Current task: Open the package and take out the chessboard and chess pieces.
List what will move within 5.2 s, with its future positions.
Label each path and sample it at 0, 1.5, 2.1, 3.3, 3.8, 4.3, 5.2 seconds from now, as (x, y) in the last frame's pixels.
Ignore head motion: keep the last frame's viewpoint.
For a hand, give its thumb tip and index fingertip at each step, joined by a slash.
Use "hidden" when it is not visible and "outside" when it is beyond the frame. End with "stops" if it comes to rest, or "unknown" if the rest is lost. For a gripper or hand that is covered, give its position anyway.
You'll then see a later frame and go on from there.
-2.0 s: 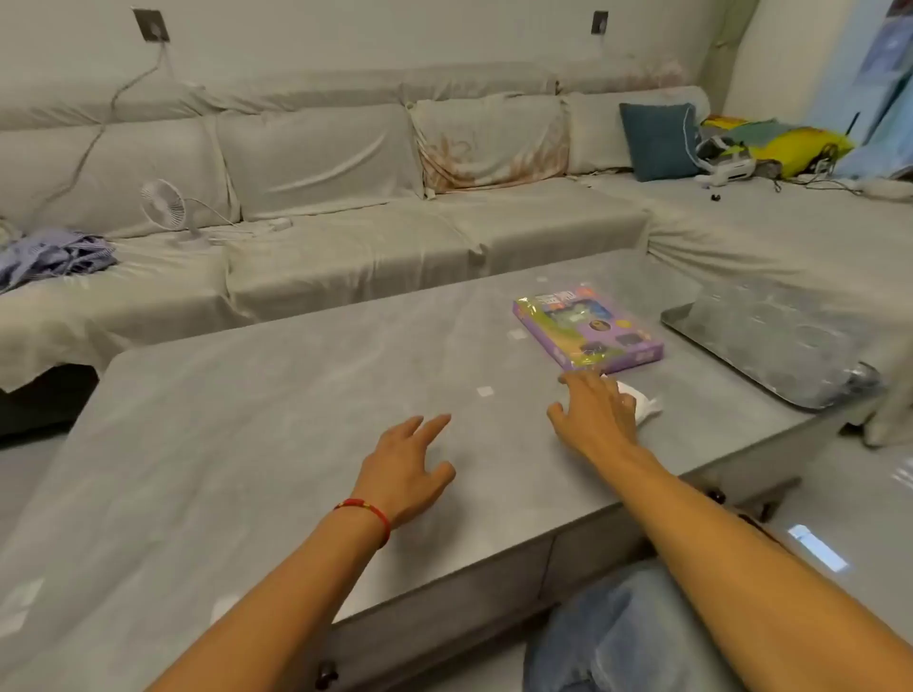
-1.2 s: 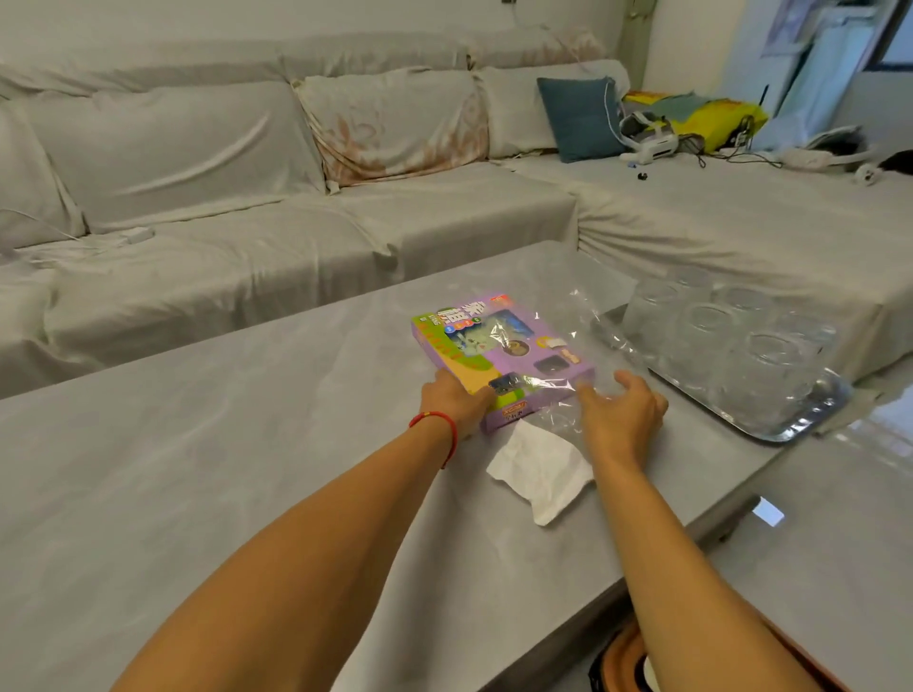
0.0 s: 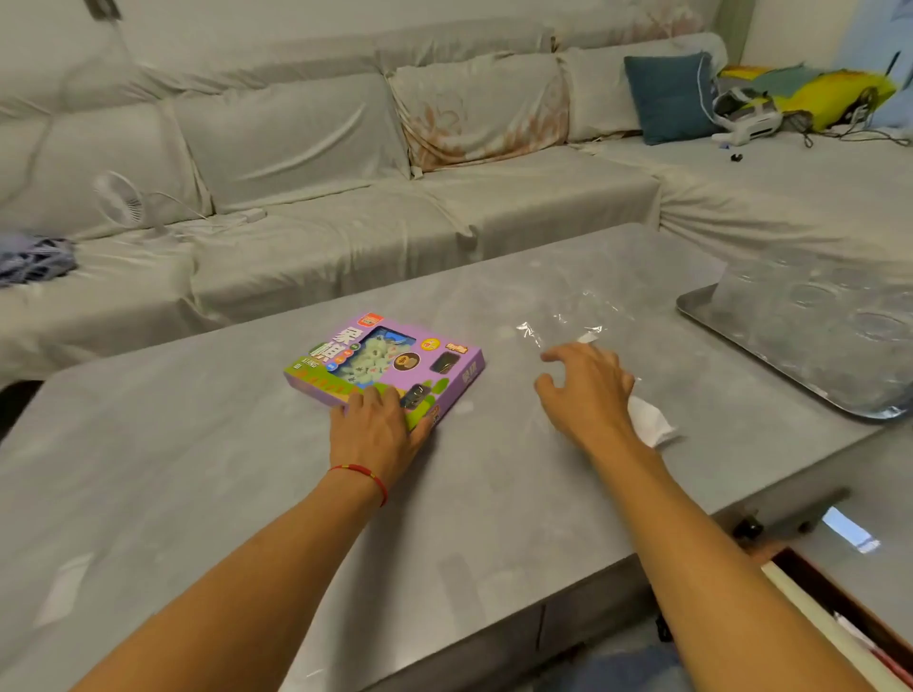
purple cardboard chess box: (385, 371) (268, 498) (228, 513) (217, 511) (211, 502) (282, 390) (449, 312)
clear plastic insert tray: hidden hidden hidden (383, 481) (422, 483) (442, 484) (429, 481)
blue plastic case with clear lid: hidden hidden hidden (325, 486) (390, 477) (416, 475) (404, 465)
metal ring puzzle: hidden hidden hidden (378, 450) (469, 445) (504, 445) (491, 431)
twisted metal wire puzzle: hidden hidden hidden (380, 499) (475, 499) hidden hidden
white chessboard sheet with red grid: hidden hidden hidden (346, 472) (435, 465) (474, 464) (461, 453)
bunch of pale green chess pieces: (371, 358) (224, 478) (204, 488) (244, 474) (367, 481) (406, 476) (398, 463)
left hand: (431, 409)/(392, 406) (360, 548)/(354, 426) (350, 539)/(347, 466) (305, 472)/(299, 460) (294, 465)/(297, 456) (281, 410)/(307, 386) (433, 366)/(440, 337)
right hand: (545, 375)/(544, 354) (373, 459)/(380, 459) (367, 441)/(346, 432) (375, 483)/(402, 461) (468, 481)/(488, 409) (485, 466)/(511, 414) (475, 434)/(487, 392)

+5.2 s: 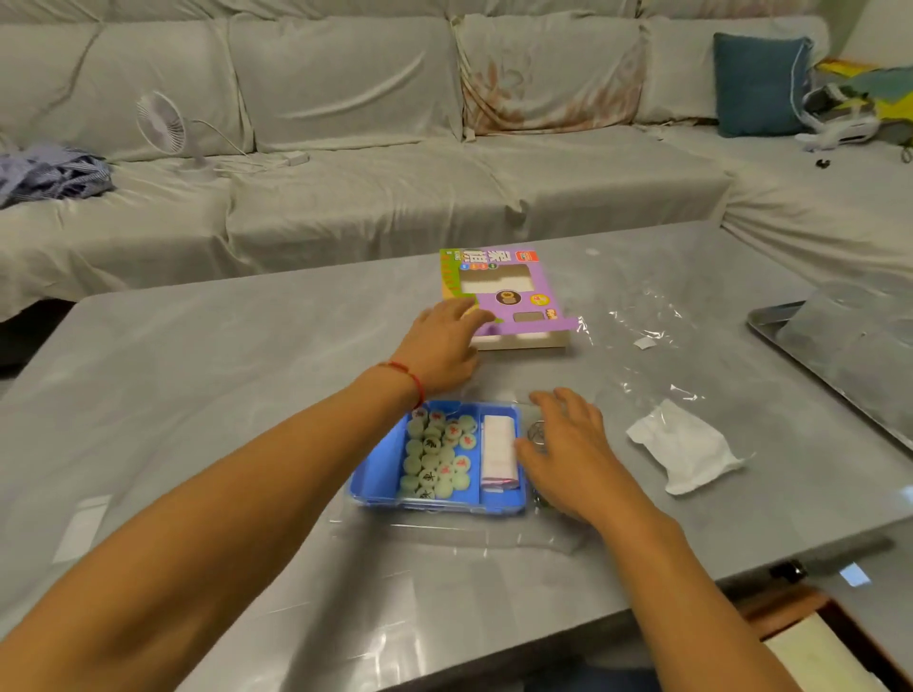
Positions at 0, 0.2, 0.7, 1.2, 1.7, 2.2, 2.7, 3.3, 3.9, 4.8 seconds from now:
clear plastic insert tray: (459, 474) (472, 474) (361, 509) (361, 513) (356, 507) (367, 502) (421, 518) (421, 518) (374, 503) (362, 535)
blue plastic case with clear lid: (439, 457) (448, 461) (336, 504) (338, 504) (340, 501) (343, 497) (378, 504) (378, 504) (341, 501) (348, 462)
metal ring puzzle: (536, 432) (535, 436) (441, 468) (459, 431) (478, 419) (499, 406) (528, 387) (528, 393) stops
twisted metal wire puzzle: hidden (441, 526) (441, 526) (441, 526) (451, 496) (492, 429) (500, 390) stops
white chessboard sheet with red grid: (499, 451) (497, 454) (398, 492) (399, 490) (403, 481) (404, 479) (410, 479) (410, 479) (413, 474) (419, 466)
bunch of pale green chess pieces: (437, 455) (442, 461) (347, 500) (350, 496) (352, 493) (357, 490) (356, 516) (356, 516) (328, 508) (336, 484)
left hand: (478, 352)/(488, 321) (435, 429)/(439, 396) (346, 474)/(342, 437) (355, 471)/(342, 433) (356, 467)/(334, 432) (358, 466)/(336, 428) (460, 358)/(461, 317) (450, 353)/(447, 330) (276, 527)/(282, 482) (238, 507)/(248, 460)
right hand: (520, 433)/(535, 389) (554, 442)/(554, 412) (443, 451)/(445, 444) (449, 436)/(455, 442) (440, 507)/(454, 508) (501, 410)/(499, 427) (507, 405)/(517, 382) (505, 382)/(501, 371) (341, 487)/(347, 438) (326, 435)/(355, 392)

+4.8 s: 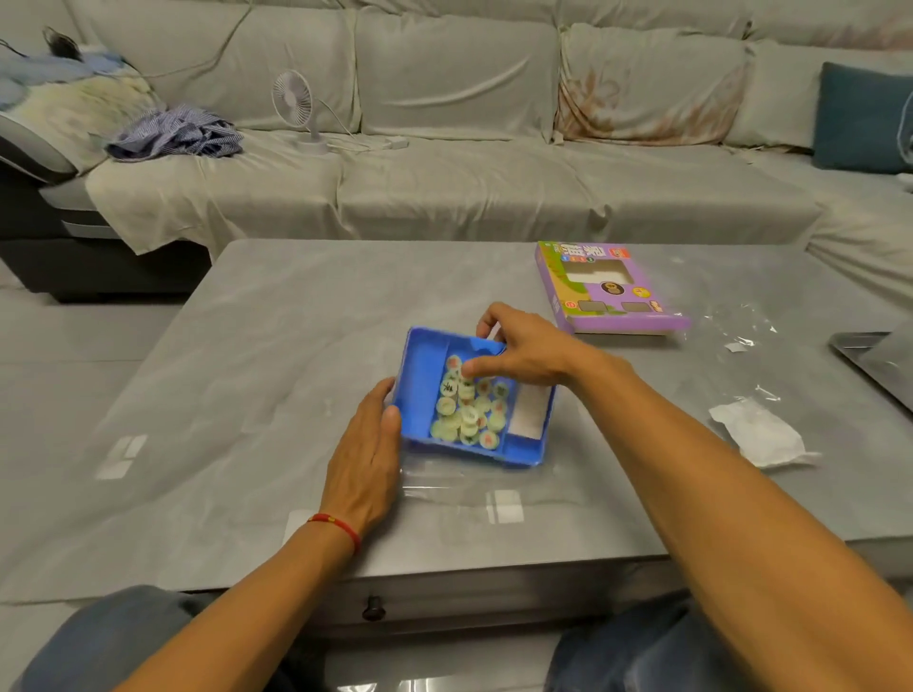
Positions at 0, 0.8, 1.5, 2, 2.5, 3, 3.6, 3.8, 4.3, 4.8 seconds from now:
clear plastic insert tray: (471, 459) (494, 350) (507, 292) stops
blue plastic case with clear lid: (474, 395) (603, 330) (591, 337) (491, 389) (450, 417) (440, 402) (447, 411) stops
small white paper card: hidden (488, 342) (501, 281) (499, 278) (499, 278) (499, 278) (493, 266) (496, 261) (410, 270) (431, 285)
white chessboard sheet with red grid: (529, 410) (604, 366) (591, 372) (496, 427) (451, 456) (446, 438) (440, 454) stops
bunch of pale green chess pieces: (469, 408) (596, 319) (591, 329) (492, 384) (455, 414) (451, 388) (457, 407) stops
left hand: (398, 409)/(396, 379) (494, 350)/(471, 325) (473, 293)/(462, 270) (457, 361)/(449, 349) (430, 397)/(413, 368) (459, 375)/(435, 357) (454, 351)/(437, 348) (456, 352)/(439, 347) (441, 346)/(431, 346) (434, 347)/(429, 343)
right hand: (463, 369)/(484, 340) (637, 319)/(629, 324) (626, 322)/(616, 329) (524, 371)/(521, 379) (476, 402)/(496, 404) (505, 305)/(518, 313) (486, 293)/(503, 279) (485, 290)/(509, 273) (422, 295)/(433, 280) (424, 312)/(424, 304)

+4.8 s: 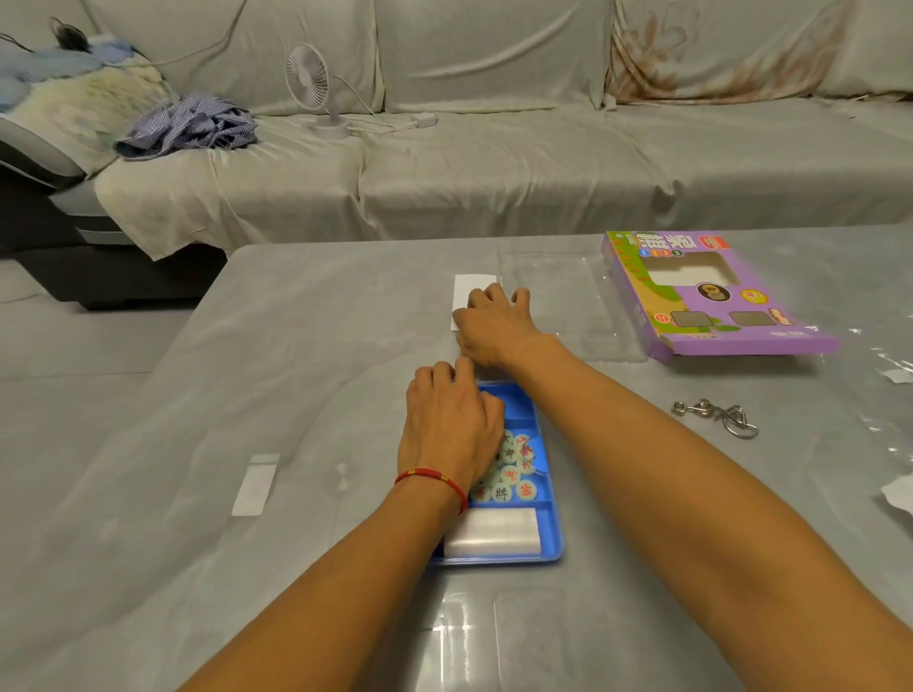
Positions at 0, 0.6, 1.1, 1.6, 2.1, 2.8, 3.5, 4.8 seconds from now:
blue plastic case with clear lid: (496, 472) (480, 463) (469, 454) (467, 447) (469, 461) (516, 465) (745, 505) (797, 512)
white chessboard sheet with red grid: (492, 532) (482, 532) (505, 529) (508, 520) (489, 540) (531, 532) (806, 514) (403, 530)
bunch of pale green chess pieces: (508, 469) (501, 494) (496, 499) (512, 492) (512, 489) (831, 604) stops
left hand: (479, 388)/(472, 380) (490, 396)/(488, 372) (542, 524)/(478, 431) (563, 530)/(484, 444) (553, 472)/(473, 392) (325, 494)/(331, 489) (572, 539)/(547, 495) (381, 509)/(346, 536)
right hand: (464, 332)/(464, 319) (514, 458)/(531, 450) (502, 448)/(541, 443) (532, 452)/(542, 458) (550, 463)/(543, 457) (537, 474)/(529, 446) (821, 494)/(825, 489) (452, 509)/(483, 457)

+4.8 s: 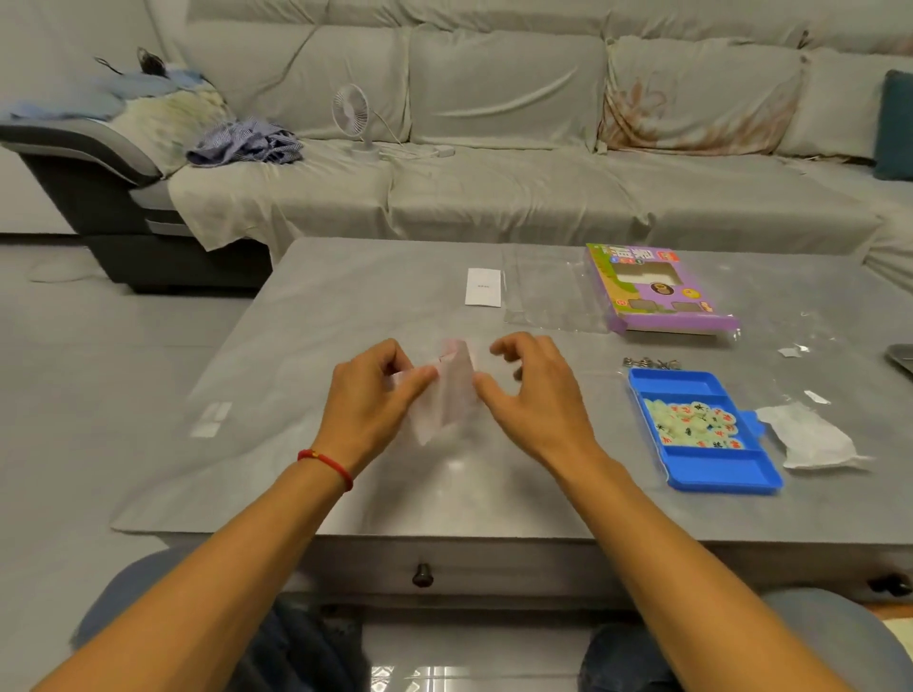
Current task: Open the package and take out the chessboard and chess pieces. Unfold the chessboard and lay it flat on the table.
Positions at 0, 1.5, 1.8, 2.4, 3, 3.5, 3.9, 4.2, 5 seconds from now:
white chessboard sheet with red grid: (441, 390) (446, 455) (446, 438) (418, 446) (413, 458) (363, 446) (358, 423) (359, 385) (370, 391)
left hand: (434, 363)/(411, 381) (436, 403)/(407, 388) (422, 401)/(403, 389) (347, 393)/(346, 393) (328, 374)/(352, 385) (287, 363)/(286, 357) (348, 400)/(334, 364) (347, 363)/(329, 332) (354, 319)/(342, 294)
right hand: (473, 371)/(492, 349) (462, 401)/(458, 405) (471, 389)/(470, 410) (494, 378)/(509, 405) (487, 373)/(489, 394) (472, 372)/(485, 374) (389, 399)/(413, 356) (387, 361)/(407, 324) (390, 338)/(409, 304)

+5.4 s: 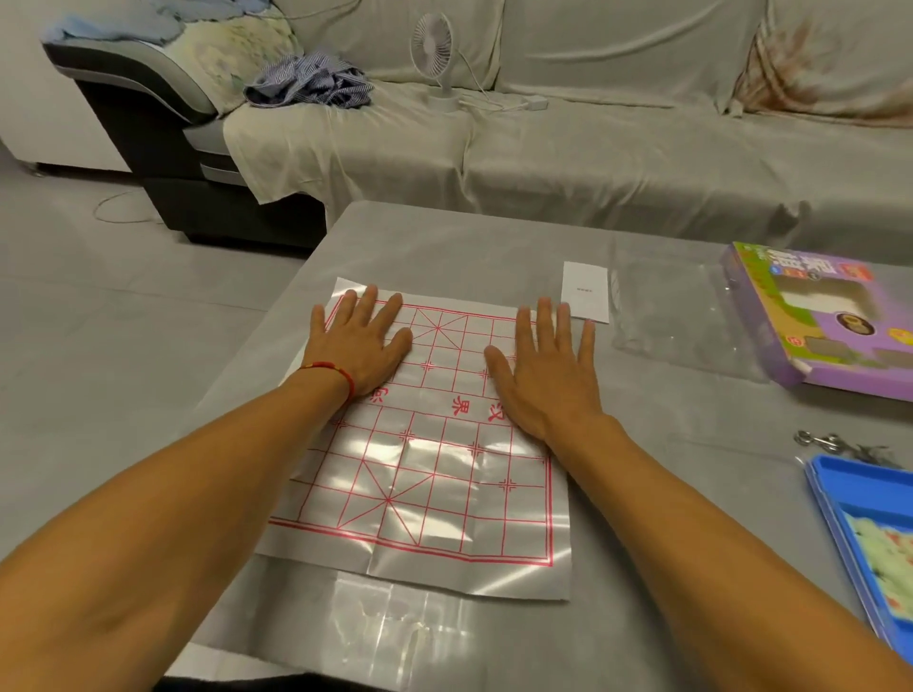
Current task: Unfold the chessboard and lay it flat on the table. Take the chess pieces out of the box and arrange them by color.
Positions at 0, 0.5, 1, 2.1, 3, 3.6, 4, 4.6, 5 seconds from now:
blue plastic case with clear lid: (876, 542) (876, 542) (876, 542) (876, 542) (911, 570) outside stops
white chessboard sheet with red grid: (424, 418) (405, 412) (411, 409) (418, 414) (414, 406) stops
bunch of pale green chess pieces: (887, 564) (887, 564) (887, 564) (887, 564) (882, 551) outside outside (912, 549) (902, 541)
left hand: (408, 330)/(396, 293) (368, 306)/(357, 268) (364, 457)/(353, 387) (356, 460)/(352, 415) (893, 676)/(876, 575) outside outside outside outside
right hand: (484, 350)/(522, 302) (433, 455)/(464, 382) (443, 460)/(470, 379) (482, 527)/(498, 440) outside outside outside outside outside

